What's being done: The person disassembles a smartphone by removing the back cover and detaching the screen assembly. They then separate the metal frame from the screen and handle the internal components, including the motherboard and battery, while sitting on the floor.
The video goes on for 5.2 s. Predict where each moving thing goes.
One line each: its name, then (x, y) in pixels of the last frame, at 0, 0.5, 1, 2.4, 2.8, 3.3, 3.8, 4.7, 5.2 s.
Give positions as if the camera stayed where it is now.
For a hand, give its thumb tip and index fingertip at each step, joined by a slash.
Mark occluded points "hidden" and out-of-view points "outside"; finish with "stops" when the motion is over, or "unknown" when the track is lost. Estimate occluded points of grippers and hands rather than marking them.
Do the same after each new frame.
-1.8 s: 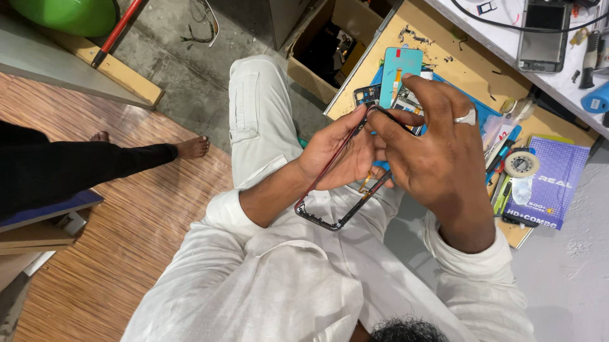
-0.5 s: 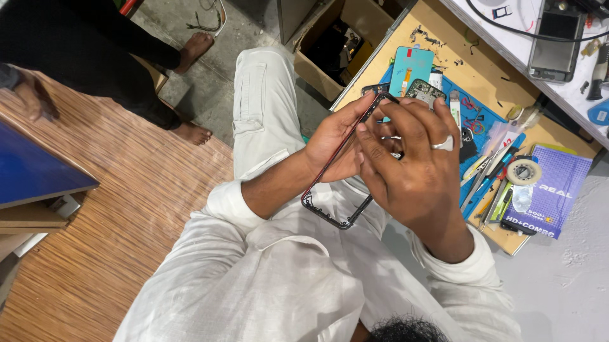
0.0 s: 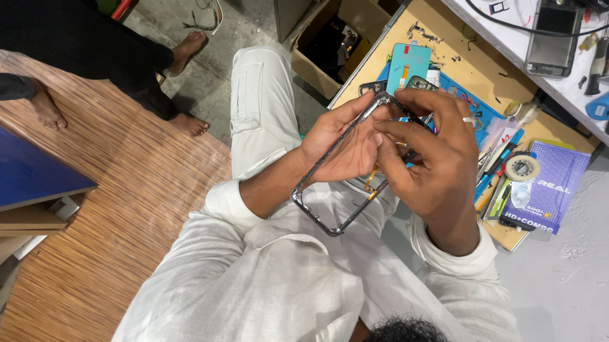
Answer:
red and black hollow phone frame: (358, 163) (367, 161) (367, 154) (361, 144) (358, 132) (349, 109) (326, 70) (311, 73) (310, 71)
left hand: (367, 91)/(379, 119) (365, 94)/(402, 109) (362, 88)/(404, 99) (365, 86)/(403, 89) (349, 63)/(402, 74) (320, 40)/(375, 33) (275, 24)/(321, 2) (248, 38)/(295, 20) (248, 36)/(299, 20)
right hand: (381, 140)/(383, 123) (362, 146)/(367, 132) (358, 165)/(351, 150) (339, 153)/(329, 146) (336, 139)/(342, 134) (356, 193)/(363, 192) (341, 159)/(358, 147) (366, 160)/(358, 163) (312, 150)/(315, 121)

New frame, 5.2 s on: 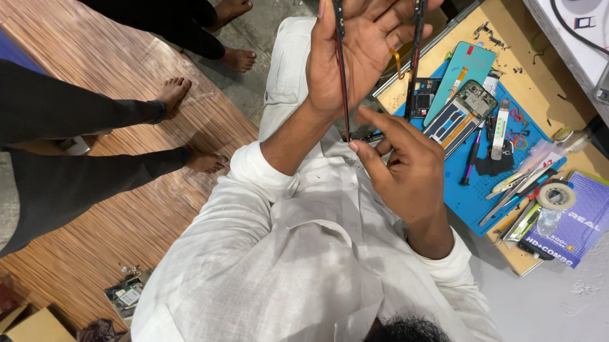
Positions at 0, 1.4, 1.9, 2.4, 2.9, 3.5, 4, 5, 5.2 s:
red and black hollow phone frame: (379, 59) (382, 47) (392, 53) (390, 56) (388, 55) (380, 54) (360, 50) (379, 67) (380, 71)
left hand: (319, 5)/outside outside outside (336, 0)/outside outside outside outside/(346, 3) (321, 0)/(365, 28) (324, 5)/(365, 29)
right hand: (355, 145)/(366, 115) (373, 166)/(386, 161) (359, 136)/(363, 121) (357, 138)/(358, 126) (355, 134)/(358, 128) (406, 142)/(405, 134) (421, 143)/(426, 136) (429, 141)/(422, 146) (436, 142)/(420, 153)

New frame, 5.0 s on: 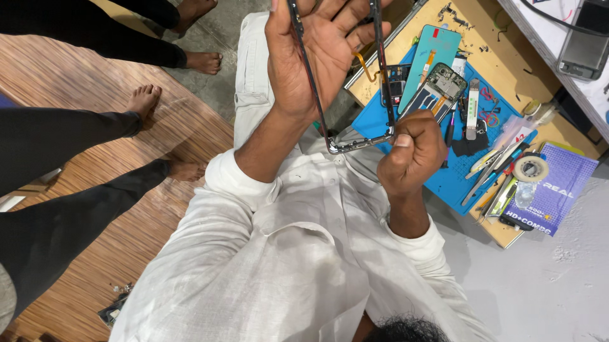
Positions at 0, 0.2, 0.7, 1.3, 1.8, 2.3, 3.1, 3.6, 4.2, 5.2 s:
red and black hollow phone frame: (343, 63) (344, 66) (332, 64) (344, 58) (385, 51) (405, 65) (413, 89) (344, 18) (279, 2) (289, 13)
left hand: outside/(322, 23) (275, 3)/(322, 24) (261, 10)/(317, 8) outside (363, 37)/(407, 17) (396, 98)/(420, 56) (396, 115)/(418, 69) (327, 52)/(356, 3) (234, 46)/outside (243, 68)/outside
right hand: (404, 131)/(398, 136) (411, 132)/(397, 143) (387, 134)/(394, 136) (372, 142)/(378, 149) (381, 127)/(386, 134) (379, 127)/(386, 136) (408, 116)/(421, 125) (424, 138)/(445, 146) (356, 166)/(359, 159) (380, 120)/(386, 104)

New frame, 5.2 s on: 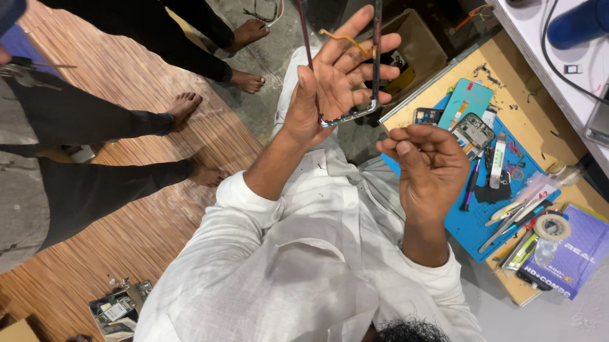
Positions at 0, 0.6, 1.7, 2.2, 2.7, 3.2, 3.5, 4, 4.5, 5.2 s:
red and black hollow phone frame: (341, 40) (348, 51) (359, 71) (373, 85) (392, 105) (428, 135) (482, 178) (518, 200) (488, 179) (496, 183)
phone chassis with orange flex cable: (461, 144) (461, 144) (461, 144) (461, 144) (461, 144) (461, 144) (461, 144) (461, 144) (468, 183) (471, 181)
left hand: (297, 75)/(362, 18) (306, 95)/(367, 25) (308, 80)/(381, 58) (320, 81)/(398, 78) (352, 97)/(416, 95) (395, 113)/(449, 129) (470, 155)/(497, 165) (432, 160)/(433, 154) (427, 174)/(431, 162) (469, 109)/(510, 128)
right hand: (403, 143)/(411, 129) (370, 139)/(371, 122) (412, 133)/(394, 134) (430, 147)/(417, 149) (447, 152)/(409, 132) (450, 192)/(399, 179) (486, 232)/(436, 188) (512, 240)/(486, 204) (485, 220)/(461, 191) (488, 245)/(475, 199)

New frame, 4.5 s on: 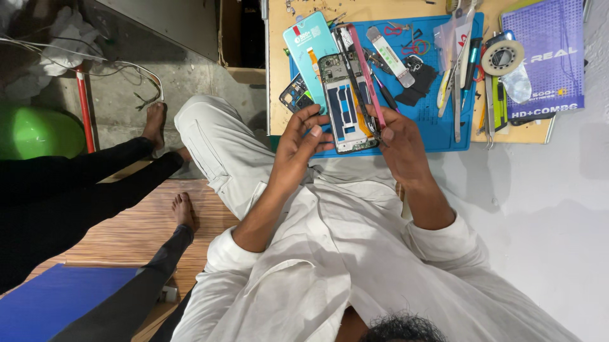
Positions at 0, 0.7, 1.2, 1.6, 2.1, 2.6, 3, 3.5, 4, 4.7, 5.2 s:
red and black hollow phone frame: (360, 81) (351, 94) (326, 104) (327, 108) (319, 109) (312, 97) (318, 95) (347, 104) (361, 125) (354, 137) (354, 126)
phone chassis with orange flex cable: (347, 103) (338, 109) (327, 103) (329, 107) (321, 107) (314, 95) (320, 91) (348, 106) (362, 130) (352, 138) (355, 132)
left hand: (316, 128)/(318, 107) (268, 65)/(324, 27) (244, 85)/(298, 40) (257, 81)/(301, 47) (276, 85)/(292, 42) (260, 61)/(268, 32) (258, 55)/(270, 35) (292, 104)/(286, 53) (334, 137)/(338, 119) (335, 141)/(339, 128) (331, 133)/(335, 118)
right hand: (383, 124)/(361, 103) (385, 160)/(363, 113) (337, 159)/(372, 103) (335, 163)/(372, 107) (326, 164)/(363, 102) (327, 151)/(352, 107) (340, 130)/(339, 119) (385, 122)/(396, 104) (401, 131)/(409, 114) (363, 139)/(373, 131) (371, 130)/(383, 118)

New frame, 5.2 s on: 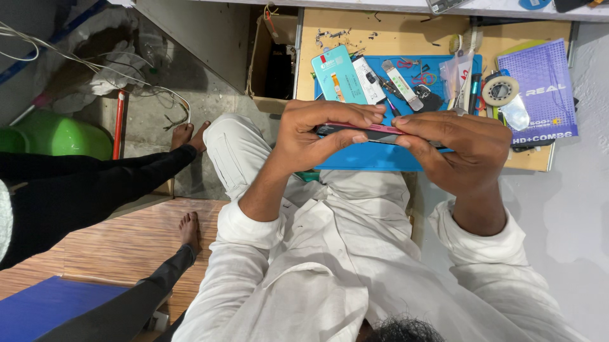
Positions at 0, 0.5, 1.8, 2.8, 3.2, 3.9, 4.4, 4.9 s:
red and black hollow phone frame: (383, 129) (380, 136) (385, 129) (382, 129) (386, 117) (384, 129) (385, 121) (392, 122)
left hand: (362, 134)/(367, 121) (364, 135)/(365, 131) (365, 137)/(365, 120) (356, 134)/(356, 119) (353, 122)/(355, 110) (369, 156)/(362, 128) (360, 135)/(356, 117) (358, 129)/(354, 112)
right hand: (397, 135)/(409, 124) (381, 137)/(391, 132) (385, 130)/(393, 127) (367, 147)/(395, 126) (368, 137)/(387, 111) (361, 156)/(394, 124) (362, 148)/(395, 111) (402, 129)/(408, 113)

